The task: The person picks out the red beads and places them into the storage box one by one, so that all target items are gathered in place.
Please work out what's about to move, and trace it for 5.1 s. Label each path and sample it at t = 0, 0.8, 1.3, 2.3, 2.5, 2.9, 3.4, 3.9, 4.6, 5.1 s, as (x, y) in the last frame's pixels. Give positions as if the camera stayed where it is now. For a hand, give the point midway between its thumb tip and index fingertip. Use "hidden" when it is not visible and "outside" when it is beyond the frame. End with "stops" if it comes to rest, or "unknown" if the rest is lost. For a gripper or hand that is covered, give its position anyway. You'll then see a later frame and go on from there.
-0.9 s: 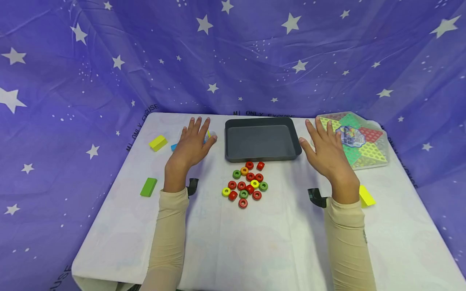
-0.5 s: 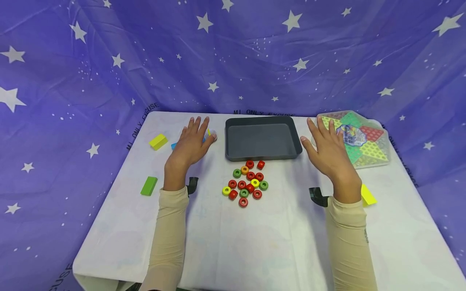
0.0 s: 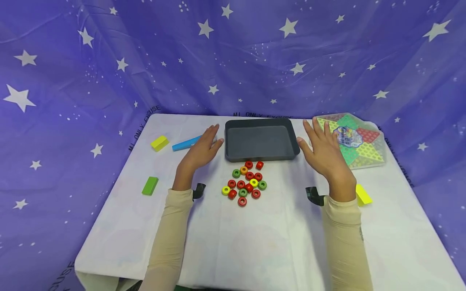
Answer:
red bead: (259, 165) (259, 165) (259, 165) (260, 166) (260, 166) (260, 165) (262, 160) (258, 138) (238, 119) (233, 127)
left hand: (221, 131) (227, 141) (228, 142) stops
right hand: (306, 129) (298, 136) (272, 167) (263, 167) (262, 167) (262, 166) (264, 161) (259, 138) (239, 119) (235, 127)

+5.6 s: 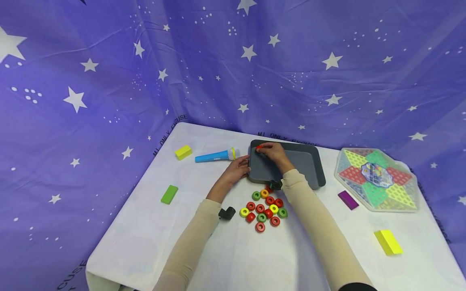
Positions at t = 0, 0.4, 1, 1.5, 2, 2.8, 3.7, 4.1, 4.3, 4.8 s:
red bead: (279, 203) (279, 203) (279, 203) (279, 203) (279, 203) (279, 203) (280, 197) (282, 195) (285, 193) (291, 173)
right hand: (260, 149) (261, 149) (268, 144) (279, 156) (284, 183) (282, 203) (281, 199) (282, 197) (286, 194) (293, 173)

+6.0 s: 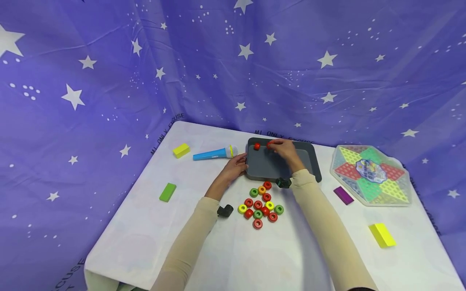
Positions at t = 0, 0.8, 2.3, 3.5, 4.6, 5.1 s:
right hand: (271, 145) (271, 149) (277, 167) (269, 188) (264, 190) (274, 186)

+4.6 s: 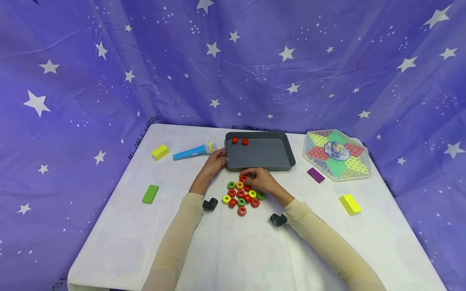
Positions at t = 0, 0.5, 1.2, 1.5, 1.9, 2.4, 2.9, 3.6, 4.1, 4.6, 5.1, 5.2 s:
red bead: (243, 178) (251, 174) (267, 149) (264, 142) (260, 136) (258, 138) stops
right hand: (243, 180) (252, 175) (270, 148) (267, 141) (262, 135) (258, 139) (257, 143) (260, 139) (262, 136) (262, 148) (259, 171) (257, 175)

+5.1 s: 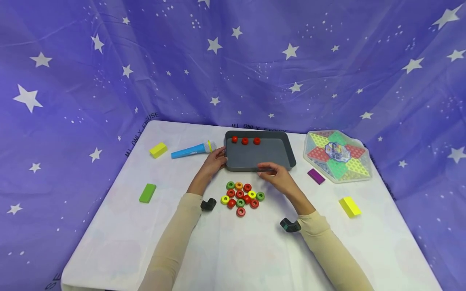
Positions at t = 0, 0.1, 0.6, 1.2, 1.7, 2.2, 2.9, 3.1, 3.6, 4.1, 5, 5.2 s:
red bead: (248, 188) (248, 188) (248, 188) (248, 187) (249, 184) (255, 176) (267, 156) (270, 151) (269, 142) stops
right hand: (259, 172) (258, 175) (246, 187) (246, 190) (247, 187) (254, 178) (267, 155) (271, 150) (271, 141) stops

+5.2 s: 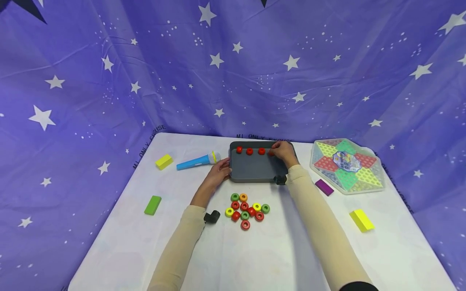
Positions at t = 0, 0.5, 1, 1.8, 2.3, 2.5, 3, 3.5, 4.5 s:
red bead: (251, 211) (251, 211) (251, 211) (251, 211) (251, 211) (251, 211) (253, 209) (254, 209) (275, 181)
right hand: (274, 151) (275, 147) (275, 146) (264, 180) (252, 206) (250, 210) (251, 212) (252, 211) (276, 181)

